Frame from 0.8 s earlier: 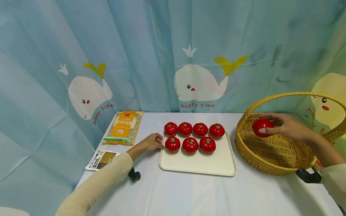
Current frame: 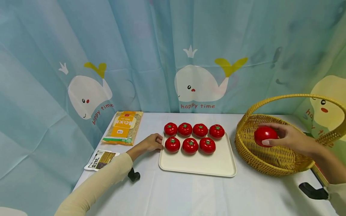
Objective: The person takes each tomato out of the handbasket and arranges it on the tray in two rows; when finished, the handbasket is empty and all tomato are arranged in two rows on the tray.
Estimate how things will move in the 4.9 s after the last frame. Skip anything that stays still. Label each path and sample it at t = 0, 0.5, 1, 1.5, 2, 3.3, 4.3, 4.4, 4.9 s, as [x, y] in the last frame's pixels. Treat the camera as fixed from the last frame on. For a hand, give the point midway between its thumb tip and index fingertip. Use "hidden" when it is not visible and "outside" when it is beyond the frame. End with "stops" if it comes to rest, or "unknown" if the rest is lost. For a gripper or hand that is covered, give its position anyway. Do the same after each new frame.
red tomato: [265, 136] [262, 139] [255, 139] [244, 141] [237, 143] [223, 148] stops
right hand: [268, 133] [265, 138] [257, 139] [248, 135] [238, 139] [227, 148] stops

